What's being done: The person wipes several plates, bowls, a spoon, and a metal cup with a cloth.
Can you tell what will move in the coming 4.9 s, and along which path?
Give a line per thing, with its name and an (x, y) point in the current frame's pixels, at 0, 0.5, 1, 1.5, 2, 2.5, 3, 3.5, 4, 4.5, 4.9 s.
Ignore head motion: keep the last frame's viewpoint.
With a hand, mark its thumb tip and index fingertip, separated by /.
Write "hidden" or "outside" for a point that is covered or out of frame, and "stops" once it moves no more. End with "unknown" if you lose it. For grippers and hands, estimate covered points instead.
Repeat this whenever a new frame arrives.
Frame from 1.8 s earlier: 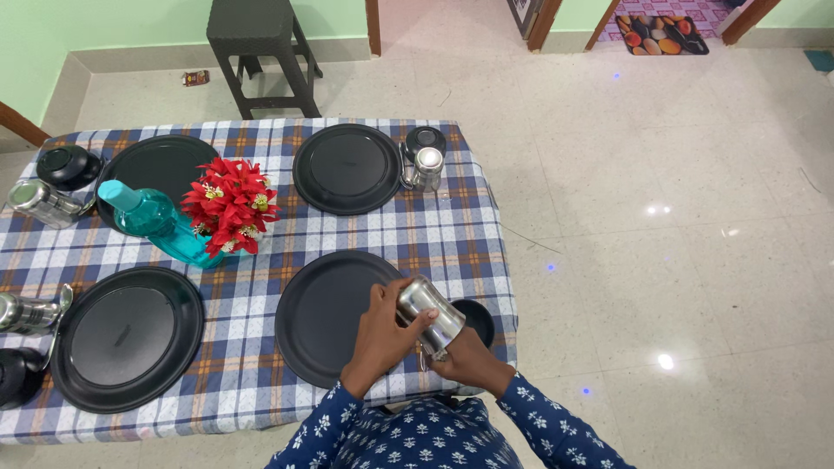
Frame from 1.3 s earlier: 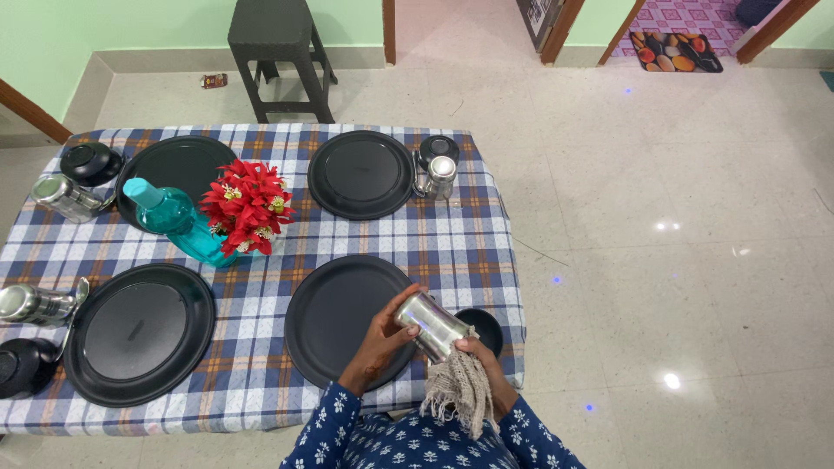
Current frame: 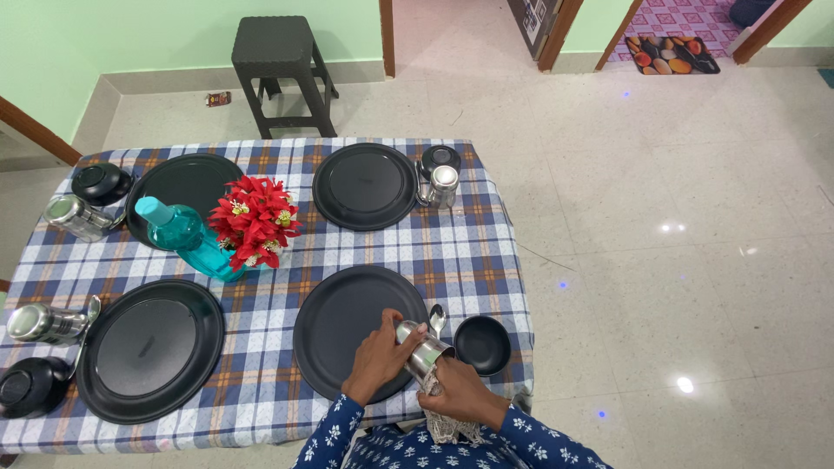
steel cup: (424, 353) (430, 340) (428, 358) (417, 337) (413, 335) (433, 328) (413, 311) (418, 346) (426, 325) (431, 323) (438, 335)
beige woven cloth: (451, 425) (463, 407) (454, 391) (478, 313) (434, 324) (457, 368) (430, 353) (457, 359) (465, 349) (450, 365) (475, 364)
left hand: (423, 327)/(401, 316) (429, 367)/(414, 307) (422, 331)/(421, 345) (420, 314)/(411, 295) (393, 312)/(419, 294) (399, 297)/(403, 279) (400, 303)/(410, 283) (377, 321)/(428, 286) (412, 334)/(405, 296) (392, 305)/(441, 306) (409, 315)/(443, 318)
right hand: (423, 397)/(427, 359) (449, 370)/(441, 333) (453, 402)/(433, 356) (467, 323)/(482, 282) (428, 331)/(433, 308) (477, 312)/(457, 301) (412, 386)/(419, 356) (460, 352)/(462, 311) (477, 345)/(478, 318) (424, 391)/(451, 371) (455, 384)/(485, 351)

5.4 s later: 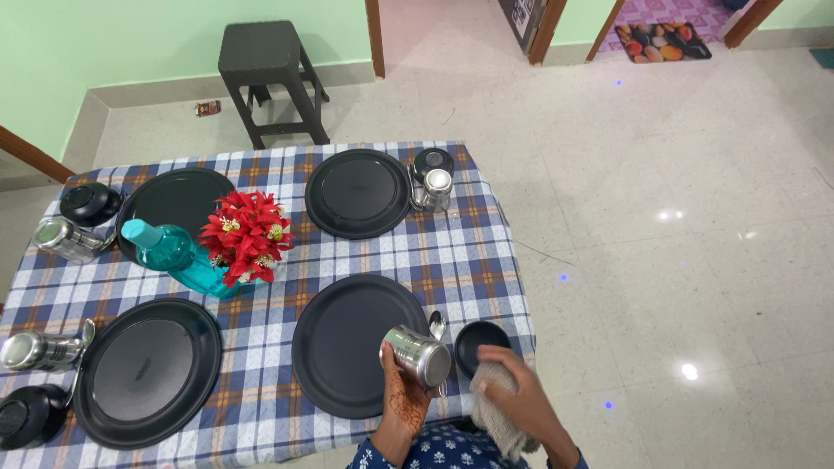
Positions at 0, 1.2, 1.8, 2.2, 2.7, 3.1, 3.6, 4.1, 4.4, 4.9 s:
steel cup: (417, 354) (468, 288) (480, 290) (473, 281) (485, 283) (487, 285) (260, 308) stops
beige woven cloth: (498, 406) (513, 320) (513, 317) (511, 302) (536, 323) (539, 329) (508, 338) (369, 376) (285, 383) (214, 366)
left hand: (383, 347)/(414, 346) (378, 345)/(411, 344) (394, 368)/(408, 367) (422, 348)/(424, 342) (493, 293)/(450, 265) (489, 305)/(471, 266) (436, 349)/(411, 324) (337, 387)/(330, 368) (257, 417)/(252, 398) (139, 440)/(138, 424)
right hand: (483, 389)/(481, 355) (478, 304)/(456, 272) (487, 293)/(483, 250) (484, 290)/(473, 255) (508, 294)/(503, 260) (524, 297)/(521, 284) (510, 289)/(485, 291) (372, 327)/(339, 348) (290, 339)/(265, 348) (212, 324)/(201, 331)

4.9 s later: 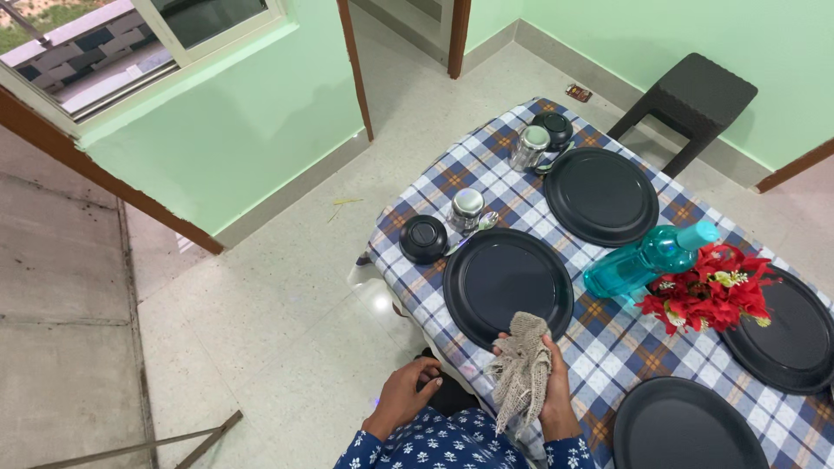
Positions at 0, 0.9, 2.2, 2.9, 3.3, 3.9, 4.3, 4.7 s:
beige woven cloth: (520, 367) (448, 342) (425, 278) (469, 286) (390, 264) (433, 208) (447, 219) (473, 232)
black round plate: (508, 289) (437, 303) (430, 290) (424, 279) (434, 242) (411, 290) (421, 296) (423, 287)
left hand: (439, 381)/(438, 364) (381, 310)/(377, 304) (383, 289)/(401, 253) (353, 298)/(374, 262) (360, 274)/(371, 262) (343, 294)/(365, 288) (353, 299)/(353, 295) (328, 289)/(371, 276)
right hand: (548, 336)/(516, 325) (446, 315)/(473, 304) (422, 272)/(442, 256) (491, 254)/(488, 253) (368, 269)/(395, 254) (403, 213)/(410, 190) (438, 213)/(446, 193) (480, 223)/(480, 208)

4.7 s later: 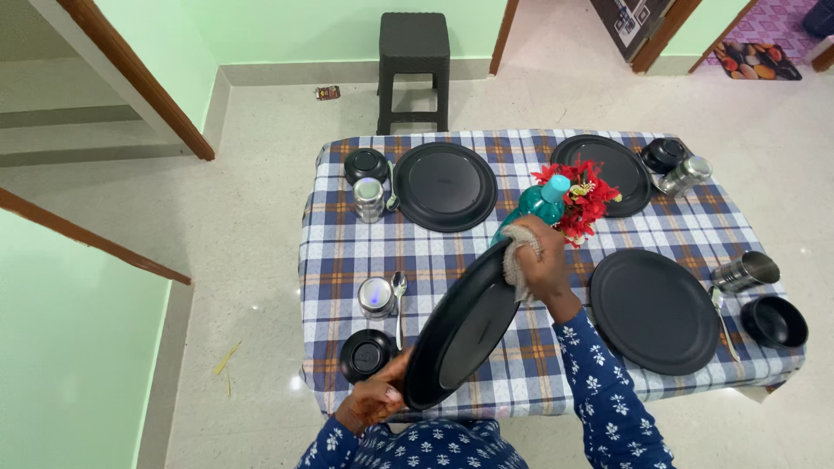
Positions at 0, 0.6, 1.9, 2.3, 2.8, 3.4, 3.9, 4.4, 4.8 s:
beige woven cloth: (519, 258) (488, 275) (458, 343) (517, 294) (591, 345) (467, 345) (488, 293) (508, 256) (508, 275)
black round plate: (463, 323) (454, 339) (409, 306) (431, 302) (461, 362) (481, 343) (455, 353) (472, 325) (446, 347)
left hand: (409, 397)/(427, 351) (414, 367)/(434, 328) (335, 337)/(364, 318) (322, 325)/(366, 310) (360, 330)/(376, 326) (400, 318)/(430, 312) (425, 379)/(438, 314) (442, 409)/(454, 332) (460, 378)/(466, 311)
right hand: (522, 246)/(508, 232) (487, 269)/(478, 246) (432, 358)/(422, 323) (529, 258)/(515, 255) (628, 331)/(629, 303) (419, 354)/(425, 339) (485, 269)/(478, 264) (525, 243)/(505, 245) (463, 318)/(463, 298)

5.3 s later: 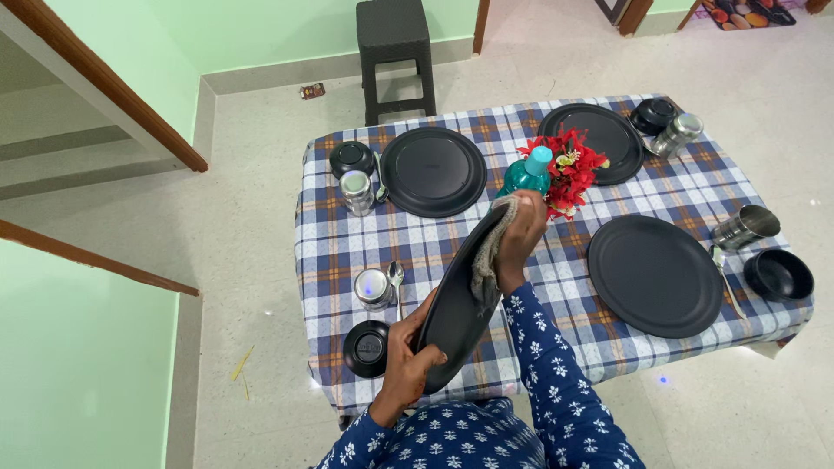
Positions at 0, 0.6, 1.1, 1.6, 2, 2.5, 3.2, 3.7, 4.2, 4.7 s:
beige woven cloth: (491, 254) (431, 292) (455, 290) (470, 233) (422, 313) (466, 232) (443, 300) (506, 351) (529, 365) (527, 363)
black round plate: (463, 302) (441, 260) (417, 263) (448, 295) (398, 253) (424, 269) (450, 294) (452, 317) (476, 325) (473, 316)
left hand: (437, 355)/(441, 289) (377, 288)/(398, 280) (357, 301)/(375, 288) (374, 310)/(401, 300) (344, 277)/(372, 265) (364, 292)/(392, 286) (395, 307)/(409, 316) (389, 322)/(415, 319) (428, 305)/(416, 304) (428, 298)/(412, 297)
right hand: (522, 200)/(510, 201) (389, 300)/(394, 252) (437, 276)/(449, 242) (441, 207)/(445, 182) (405, 309)/(411, 277) (444, 214)/(450, 176) (414, 289)/(418, 250) (506, 295)/(513, 295) (531, 320)/(542, 317) (543, 323)/(549, 316)

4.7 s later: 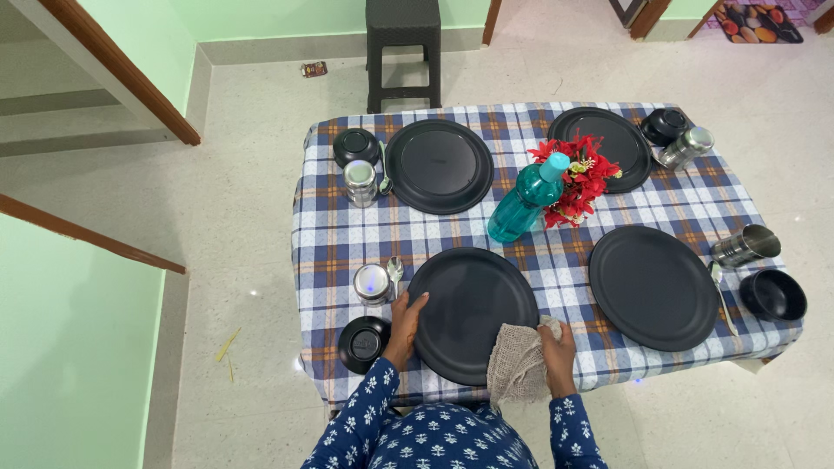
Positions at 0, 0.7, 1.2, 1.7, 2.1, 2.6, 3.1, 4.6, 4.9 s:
beige woven cloth: (521, 363) (546, 341) (450, 319) (393, 346) (408, 300) (394, 301) (392, 327) (427, 319) (413, 316)
small black bowl: (365, 344) (347, 345) (336, 340) (333, 351) (364, 380) (345, 356) (320, 350) (375, 352) (374, 352)
left hand: (426, 294)/(408, 291) (389, 367)/(372, 319) (357, 330)/(358, 308) (345, 336)/(369, 312) (354, 323)/(379, 312) (334, 319)/(360, 308) (343, 325)/(356, 289) (373, 313)/(392, 308) (373, 312)/(394, 316)
right hand: (540, 324)/(545, 318) (573, 303)/(555, 286) (466, 294)/(467, 274) (370, 391)/(371, 328) (425, 335)/(402, 345) (400, 343)/(372, 328) (367, 386)/(358, 320) (422, 352)/(394, 344) (414, 344)/(383, 329)

